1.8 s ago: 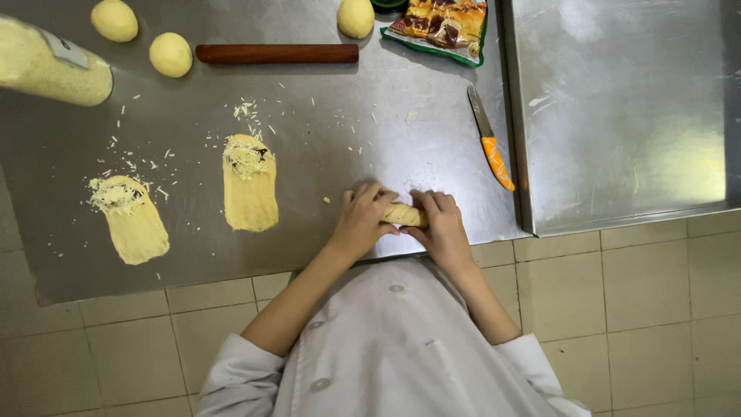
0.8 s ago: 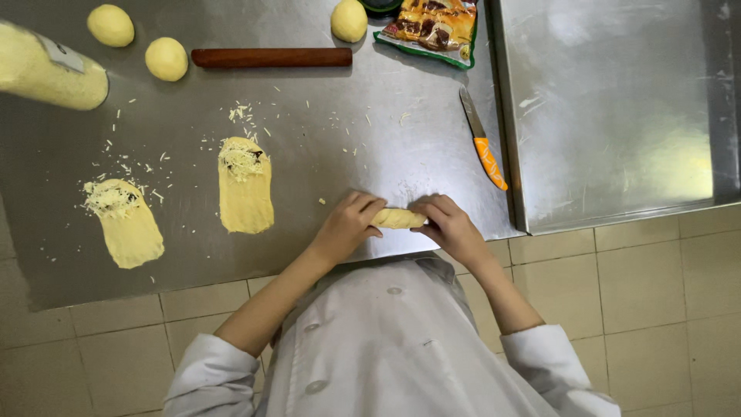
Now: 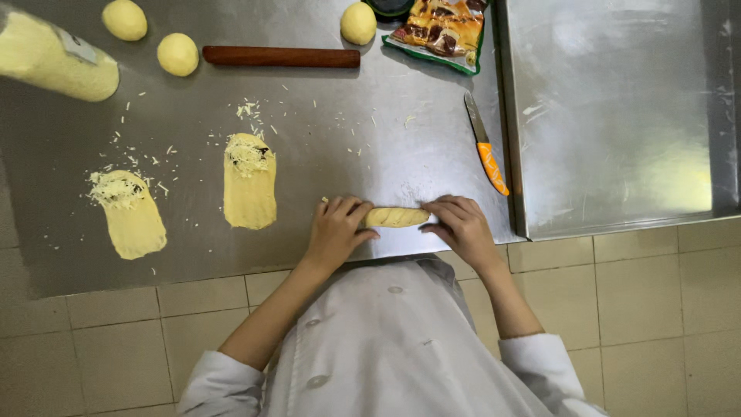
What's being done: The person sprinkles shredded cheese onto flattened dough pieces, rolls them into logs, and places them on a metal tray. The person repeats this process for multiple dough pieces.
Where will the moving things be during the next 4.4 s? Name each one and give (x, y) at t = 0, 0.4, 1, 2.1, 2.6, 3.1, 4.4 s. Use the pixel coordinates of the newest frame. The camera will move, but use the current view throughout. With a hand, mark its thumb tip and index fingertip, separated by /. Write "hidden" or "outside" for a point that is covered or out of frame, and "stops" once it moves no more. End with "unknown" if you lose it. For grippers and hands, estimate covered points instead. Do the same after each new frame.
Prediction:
scored dough roll: (396, 217) (396, 215) (401, 215) (409, 207) (432, 188) outside outside
left hand: (373, 233)/(372, 206) (382, 231)/(383, 209) (388, 229)/(393, 213) (392, 229)/(391, 207) (417, 220)/(417, 185) outside outside
right hand: (423, 223)/(423, 208) (402, 230)/(402, 207) (407, 226)/(406, 210) (402, 225)/(404, 204) (441, 203)/(437, 180) outside outside

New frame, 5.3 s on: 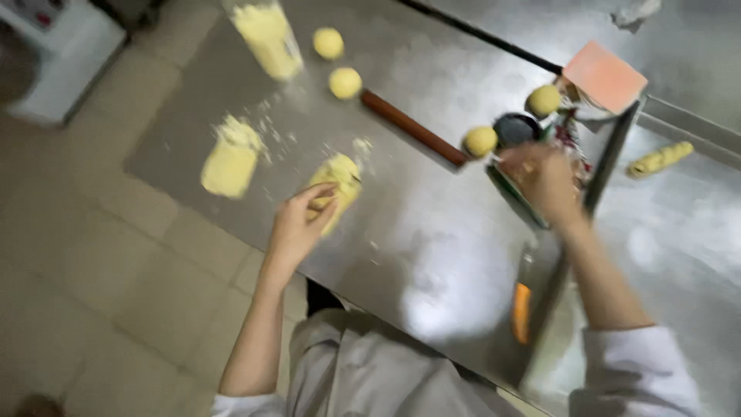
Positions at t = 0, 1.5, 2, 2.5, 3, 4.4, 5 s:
cheese-filled dough piece: (335, 191) (306, 229) (309, 231) (307, 232) (292, 227) (292, 234) (293, 236)
left hand: (346, 203)/(344, 188) (323, 195)/(324, 193) (328, 197)/(330, 193) (326, 203)/(331, 195) (308, 213)/(313, 210) (301, 230)/(319, 212) (308, 226)/(316, 226)
right hand: (510, 151)/(507, 152) (340, 205)/(343, 199) (336, 201)/(338, 198) (336, 206)/(337, 200) (328, 217)/(325, 213) (325, 240)/(327, 221) (321, 235)/(324, 236)

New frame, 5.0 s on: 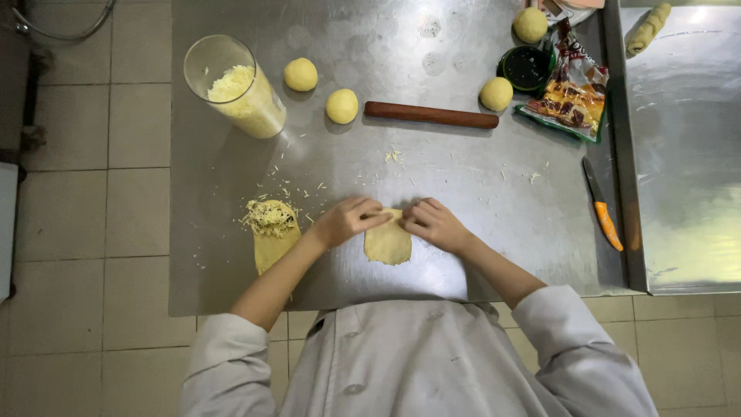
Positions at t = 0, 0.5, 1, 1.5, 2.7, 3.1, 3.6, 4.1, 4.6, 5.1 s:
left hand: (377, 218)/(386, 215) (377, 227)/(383, 213) (377, 235)/(381, 215) (371, 237)/(380, 224) (371, 247)/(381, 224) (381, 298)/(375, 261) (393, 312)/(370, 261) (396, 313)/(378, 263) (397, 322)/(380, 263) (389, 310)/(366, 254)
right hand: (403, 223)/(406, 223) (401, 225)/(400, 207) (399, 239)/(401, 217) (406, 239)/(403, 223) (401, 246)/(396, 226) (396, 295)/(396, 262) (392, 290)/(396, 258) (396, 288)/(403, 256) (408, 284)/(408, 255) (423, 272)/(418, 247)

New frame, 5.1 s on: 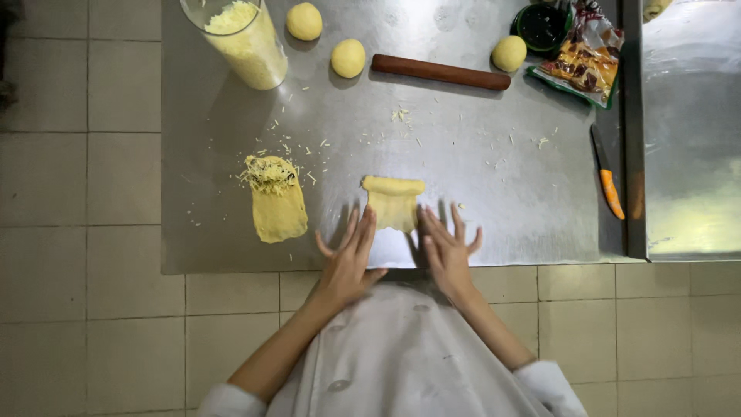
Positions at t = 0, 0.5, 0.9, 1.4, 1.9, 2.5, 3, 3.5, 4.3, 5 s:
orange-handled knife: (606, 171) (606, 171) (606, 171) (606, 171) (606, 171) (606, 171) (606, 171) (606, 171) (507, 217) (401, 233)
left hand: (394, 271)/(372, 214) (400, 258)/(375, 206) (397, 256)/(371, 206) (399, 276)/(385, 220) (391, 279)/(376, 227) (393, 281)/(389, 230) (387, 291)/(380, 230) (377, 276)/(366, 221) (384, 250)/(370, 200) (381, 263)/(362, 212)
right hand: (429, 235)/(424, 210) (413, 236)/(414, 205) (406, 240)/(407, 209) (392, 248)/(395, 216) (392, 256)/(394, 223) (399, 259)/(396, 230) (411, 256)/(412, 223) (573, 185)/(575, 171) (516, 235)/(522, 210) (416, 262)/(400, 229)

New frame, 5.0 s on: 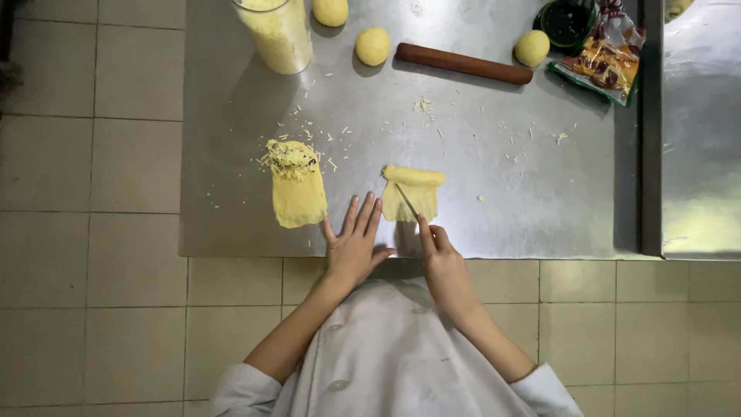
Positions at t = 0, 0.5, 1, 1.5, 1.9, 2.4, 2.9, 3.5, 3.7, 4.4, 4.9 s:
cheese-filled dough piece: (411, 192) (411, 192) (411, 192) (411, 192) (411, 192) (411, 192) (411, 192) (409, 198) (409, 199) (411, 203) (409, 208)
orange-handled knife: (421, 222) (420, 229) (432, 245) (434, 219) (441, 236) (449, 223) (461, 245) (577, 184) stops
left hand: (397, 253)/(380, 202) (396, 251)/(380, 203) (396, 248)/(378, 203) (378, 261)/(370, 228) (381, 253)/(375, 226) (385, 249)/(381, 224) (374, 230)/(374, 209) (398, 181)/(403, 163) (395, 186)/(401, 173) (399, 205)/(410, 184) (389, 214)/(393, 200)
right hand: (435, 252)/(421, 219) (437, 263)/(420, 228) (452, 282)/(433, 244) (454, 250)/(434, 217) (463, 272)/(441, 236) (467, 259)/(449, 222) (478, 280)/(460, 244) (563, 208)/(570, 179) (518, 189)/(524, 161) (418, 200)/(420, 180) (421, 211)/(423, 191)

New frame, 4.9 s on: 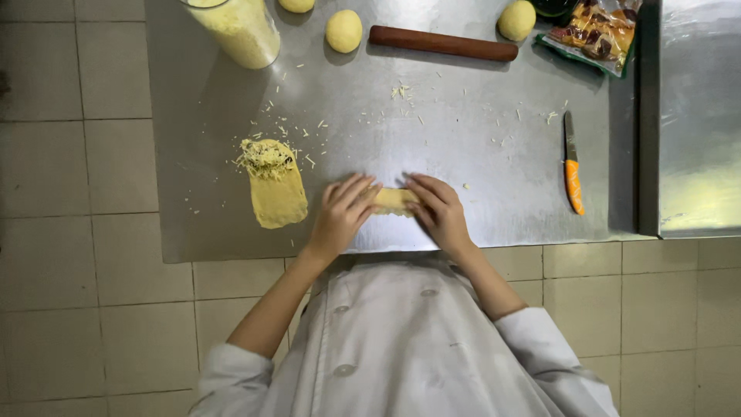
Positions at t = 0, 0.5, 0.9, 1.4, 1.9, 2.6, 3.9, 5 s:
cheese-filled dough piece: (394, 200) (395, 199) (398, 203) (400, 207) (399, 211) (401, 219) (398, 206) (402, 211)
left hand: (374, 207)/(377, 193) (388, 204)/(381, 190) (390, 210)/(380, 187) (388, 219)/(384, 186) (384, 225)/(388, 199) (389, 235)/(390, 210) (379, 222)/(379, 198) (387, 226)/(389, 204)
right hand: (406, 202)/(407, 183) (407, 199)/(412, 183) (405, 213)/(413, 194) (408, 222)/(417, 194) (401, 224)/(407, 198) (404, 233)/(408, 209) (402, 225)/(404, 190) (407, 223)/(406, 197)

